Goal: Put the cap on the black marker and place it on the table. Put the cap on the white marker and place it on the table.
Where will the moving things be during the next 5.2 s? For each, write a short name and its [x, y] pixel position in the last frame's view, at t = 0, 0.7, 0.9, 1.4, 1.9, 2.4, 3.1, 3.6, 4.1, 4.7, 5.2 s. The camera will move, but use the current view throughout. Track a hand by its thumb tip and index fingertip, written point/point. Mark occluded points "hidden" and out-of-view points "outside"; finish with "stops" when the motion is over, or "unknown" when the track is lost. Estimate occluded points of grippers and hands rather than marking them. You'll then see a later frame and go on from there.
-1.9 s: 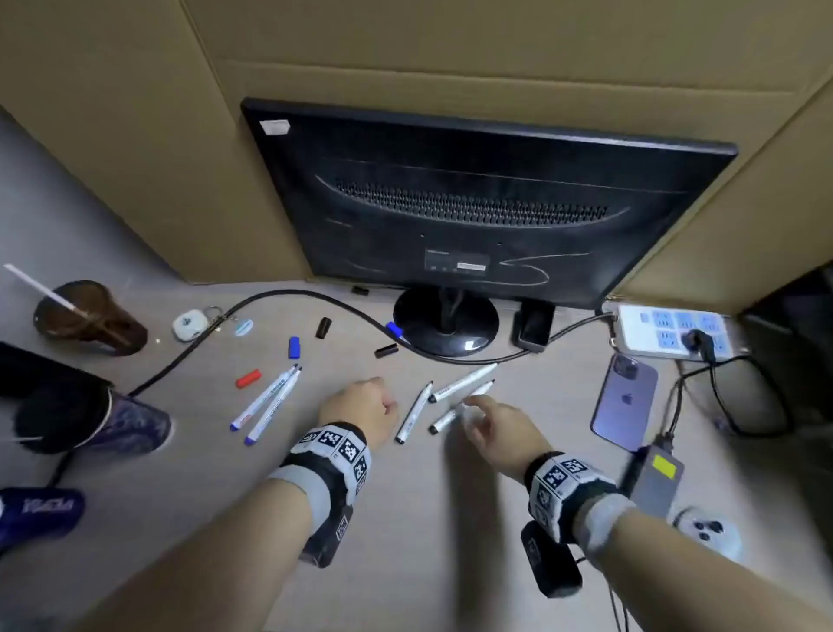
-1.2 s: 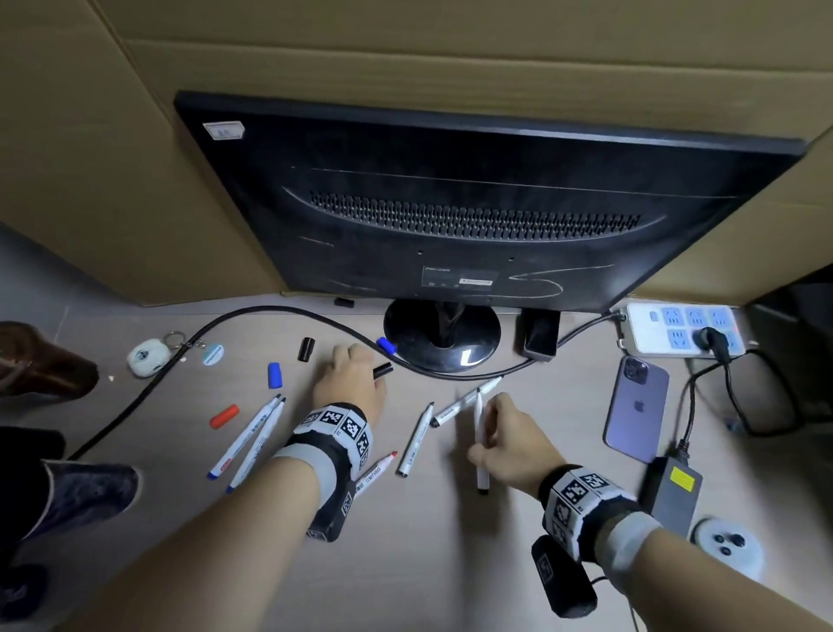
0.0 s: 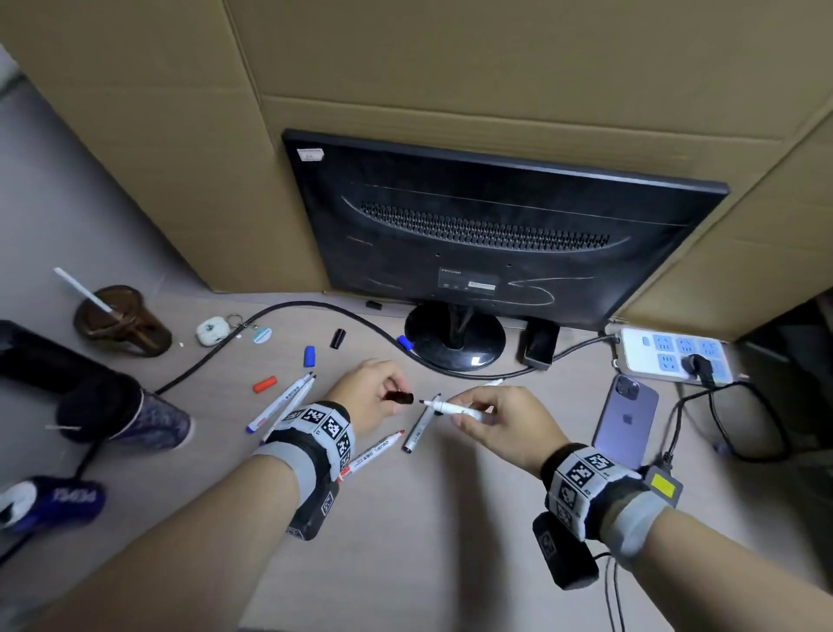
white marker with black tip: [461, 412] [462, 423] [471, 424] [491, 427] [508, 430] [511, 469] hidden hidden [508, 463] stops
white marker with black tip: [493, 384] [493, 384] [493, 384] [493, 384] [493, 384] [493, 384] [468, 385] [445, 383] [442, 391] [466, 416] [461, 414]
black marker cap: [400, 397] [427, 419] [445, 426] [475, 418] [496, 411] [503, 409] hidden hidden hidden hidden hidden
black marker cap: [337, 339] [337, 339] [337, 339] [337, 339] [337, 339] [337, 339] hidden hidden [374, 357] [396, 370] [419, 380]
left hand: [396, 409]/[404, 395] [427, 430]/[438, 408] [448, 440]/[456, 391] [415, 424]/[440, 389] [408, 423]/[411, 418] [418, 407]/[405, 417] [345, 340]/[338, 329] [342, 341]/[350, 340] [369, 369]/[382, 358] [393, 362]/[393, 361] [418, 370]/[419, 365]
right hand: [458, 419]/[449, 410] [457, 435]/[452, 429] [449, 412]/[461, 450] [495, 377]/[529, 422] [509, 430]/[507, 431] [491, 411]/[508, 413] [465, 401]/[464, 421] [447, 407]/[448, 409] [447, 417]/[431, 408] [468, 433]/[449, 408] [458, 428]/[442, 406]

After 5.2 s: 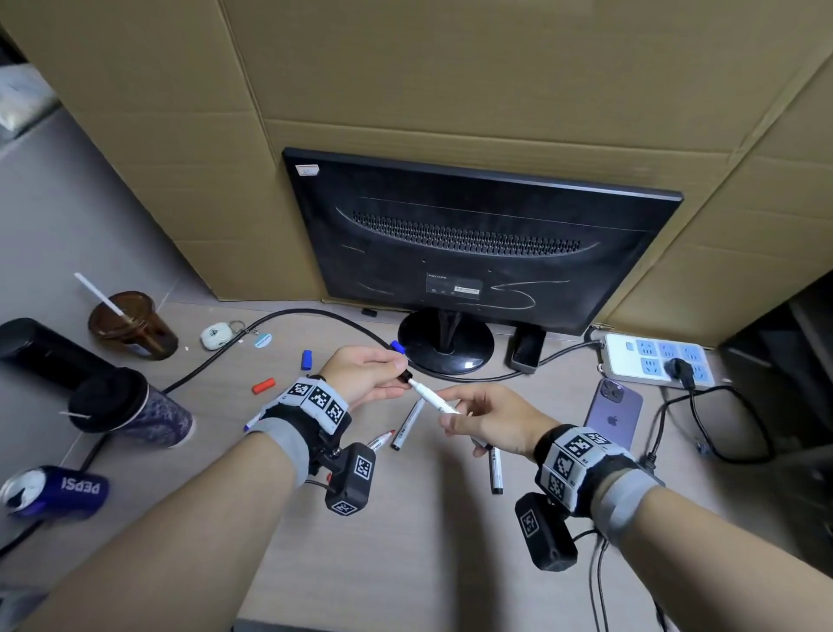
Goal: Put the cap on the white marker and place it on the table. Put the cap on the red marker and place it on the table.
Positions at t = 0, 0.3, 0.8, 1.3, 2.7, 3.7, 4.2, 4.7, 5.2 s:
white marker with black tip: [440, 403] [443, 405] [472, 418] [496, 410] hidden [451, 448] stops
white marker with black tip: [407, 424] [407, 424] [407, 424] [407, 424] [408, 418] [408, 395] [421, 395] [433, 393] [446, 392]
black marker cap: [405, 375] [415, 383] [442, 387] [510, 356] hidden hidden hidden hidden hidden
black marker cap: [370, 313] [370, 313] [370, 313] [370, 313] [370, 313] [364, 314] [375, 329] [388, 361] [411, 376]
left hand: [403, 365]/[405, 362] [414, 374]/[414, 367] [430, 388]/[443, 366] [421, 378]/[430, 352] [372, 357]/[370, 358] [370, 312]/[359, 315] [379, 333]/[377, 330] [386, 370]/[391, 360] [400, 374]/[417, 372]
right hand: [440, 420]/[426, 399] [437, 418]/[424, 398] [443, 365]/[454, 416] [507, 337]/[520, 381] [401, 402]/[421, 421] [413, 397]/[415, 392] [420, 388]/[417, 389] [433, 398]/[430, 392] [445, 394]/[439, 387]

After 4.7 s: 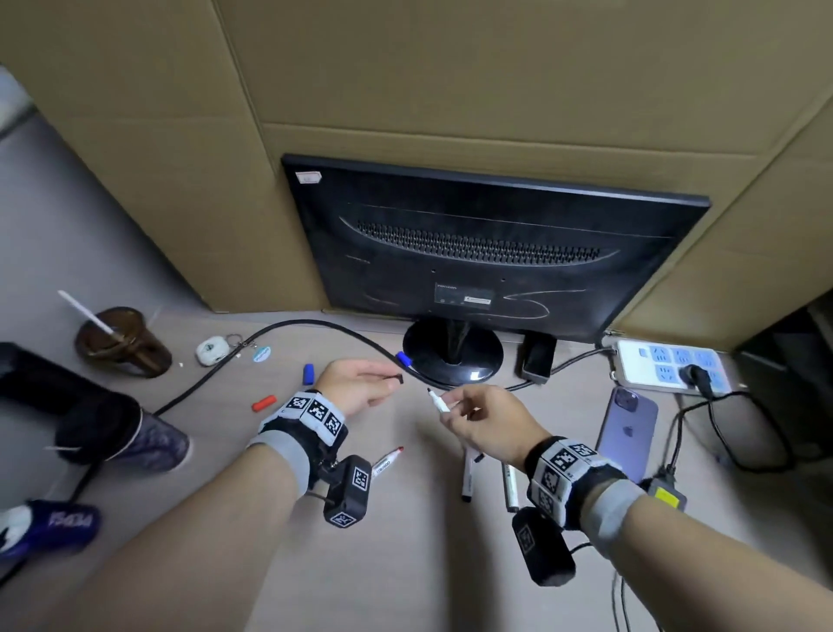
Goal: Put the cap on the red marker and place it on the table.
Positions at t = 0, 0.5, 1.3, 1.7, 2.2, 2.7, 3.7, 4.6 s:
white marker with black tip: [446, 412] [464, 414] [488, 418] [479, 440] [471, 461] [464, 477] [468, 467] [468, 467]
white marker with red tip: [384, 463] [384, 463] [384, 463] [384, 463] [384, 463] [384, 463] [351, 442] [344, 420]
black marker cap: [397, 378] [422, 394] [472, 405] [510, 379] [491, 374] [471, 416] stops
red marker cap: [264, 403] [264, 403] [264, 403] [264, 403] [264, 403] [264, 403] [267, 400] [262, 378]
left hand: [395, 387]/[400, 376] [411, 391]/[428, 389] [461, 401]/[464, 384] [413, 387]/[421, 380] [391, 386]/[392, 392] [360, 439]/[354, 439] [260, 399]/[257, 393] [254, 386]/[269, 372]
right hand: [446, 417]/[442, 410] [461, 414]/[454, 407] [465, 373]/[478, 423] [500, 360]/[526, 399] [483, 351]/[503, 395] [427, 456]/[439, 447] [342, 433]/[355, 442] [330, 409]/[346, 414]

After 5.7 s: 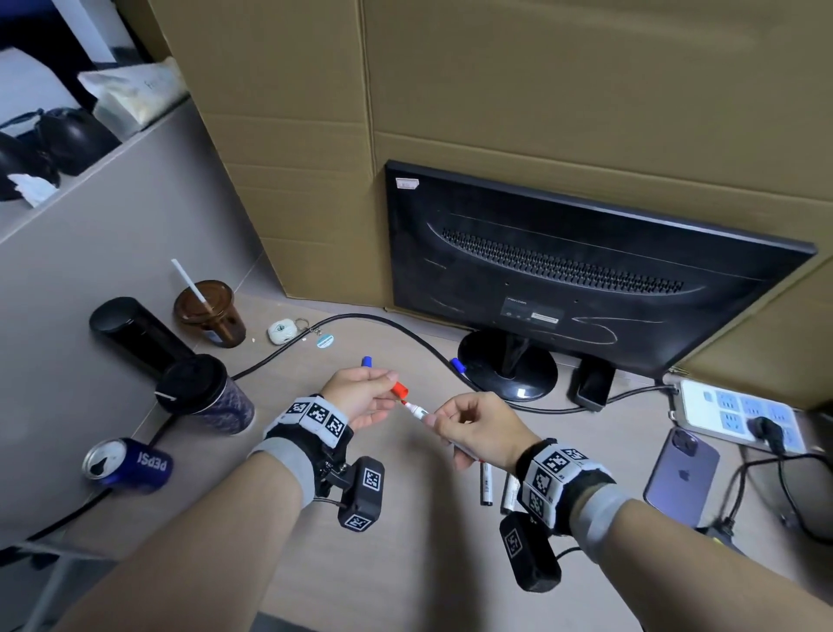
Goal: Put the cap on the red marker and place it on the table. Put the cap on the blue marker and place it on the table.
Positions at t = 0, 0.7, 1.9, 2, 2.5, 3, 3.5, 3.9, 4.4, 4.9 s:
white marker with red tip: [428, 420] [438, 423] [476, 435] [469, 454] [456, 471] [448, 472] stops
red marker cap: [400, 390] [416, 403] [457, 404] [459, 408] [457, 432] [449, 432] stops
blue marker cap: [367, 362] [367, 362] [367, 362] [367, 362] [367, 362] [367, 362] [364, 358] [358, 360] [377, 384] [405, 388]
blue marker cap: [458, 365] [458, 365] [458, 365] [458, 365] [458, 365] [457, 363] [428, 391] [403, 415] stops
left hand: [397, 375]/[398, 377] [411, 385]/[410, 385] [401, 398]/[398, 408] [382, 403]/[379, 414] [353, 392]/[347, 414] [363, 365]/[357, 369] [368, 359]/[362, 364] [360, 366]/[355, 364] [351, 402]/[351, 383] [330, 407]/[324, 413]
right hand: [428, 418]/[437, 430] [437, 418]/[440, 426] [467, 413]/[460, 434] [461, 443]/[458, 441] [450, 473]/[466, 449] [456, 369]/[460, 360] [459, 374]/[465, 368] [397, 419]/[399, 415] [378, 379]/[376, 379] [409, 374]/[406, 383]

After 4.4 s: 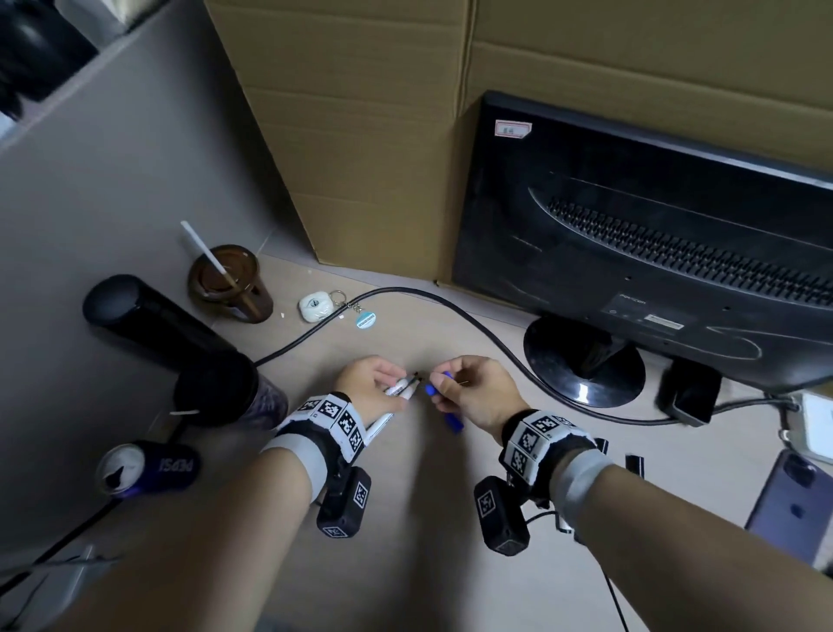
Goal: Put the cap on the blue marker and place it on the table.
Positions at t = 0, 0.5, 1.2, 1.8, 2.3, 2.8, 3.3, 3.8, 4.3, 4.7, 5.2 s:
white marker with blue tip: [394, 388] [386, 388] [460, 390] [492, 395] [491, 391] [502, 398] [512, 397] [590, 448] [632, 474] [591, 464] [510, 447]
blue marker cap: [435, 386] [468, 392] [521, 380] [553, 384] [571, 383] [567, 382] [562, 379] [642, 368] [662, 389] [609, 382] [556, 381]
left hand: [402, 403]/[402, 379] [376, 404]/[368, 410] [428, 385]/[453, 391] [460, 388]/[488, 397] [456, 384]/[485, 392] [464, 392]/[490, 395] [481, 391]/[508, 398] [566, 438]/[519, 388] [524, 419]/[517, 405] [531, 439]/[532, 425] [506, 467]/[499, 471]
right hand: [437, 379]/[435, 380] [475, 376]/[470, 386] [530, 387]/[524, 375] [567, 390]/[558, 380] [585, 390]/[591, 371] [588, 382]/[579, 379] [576, 384]/[569, 374] [648, 341]/[643, 380] [663, 369]/[648, 372] [624, 354]/[605, 383] [569, 357]/[569, 380]

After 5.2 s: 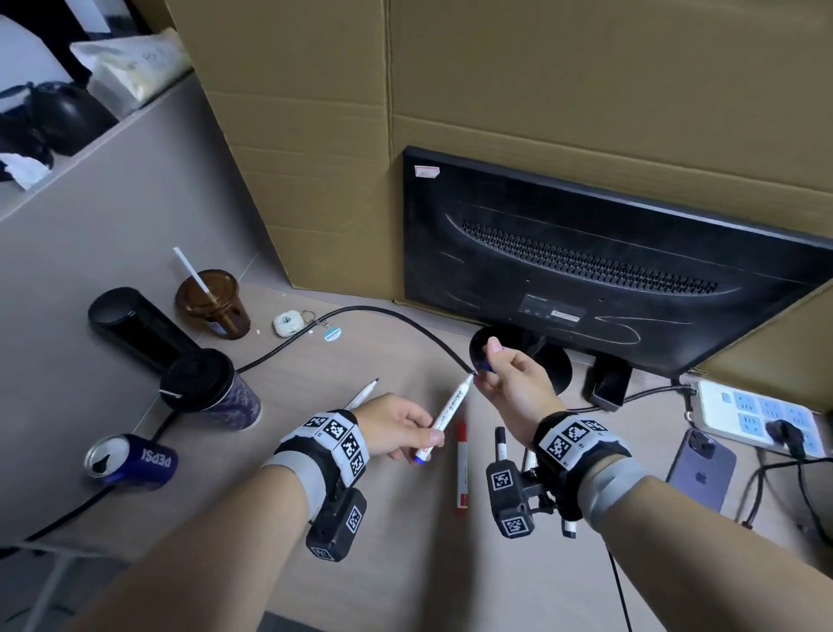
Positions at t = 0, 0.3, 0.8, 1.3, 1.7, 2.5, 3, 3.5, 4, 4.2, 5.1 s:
white marker with blue tip: [444, 418] [366, 406] [362, 405] [368, 408] [384, 395] [459, 395] [451, 389] [461, 392] [499, 405] [534, 425] [500, 450]
blue marker cap: [483, 366] [425, 434] [382, 438] stops
blue marker cap: [409, 414] [409, 414] [409, 410] [424, 419] [435, 396] [508, 375] [508, 372] [498, 381] [533, 351] [550, 353] [498, 416]
left hand: [441, 434]/[437, 441] [364, 419]/[366, 422] [359, 419]/[358, 421] [354, 424]/[363, 426] [367, 412]/[376, 413] [428, 399]/[453, 409] [420, 390]/[443, 398] [429, 392]/[449, 398] [497, 429]/[487, 410] [494, 421]/[485, 408] [397, 406]/[390, 422]
right hand: [489, 343]/[490, 361] [415, 425]/[425, 423] [407, 418]/[416, 407] [429, 425]/[432, 421] [437, 410]/[449, 406] [525, 377]/[515, 367] [514, 375]/[506, 370] [509, 374]/[494, 369] [535, 328]/[527, 362] [544, 333]/[544, 351] [489, 432]/[493, 427]

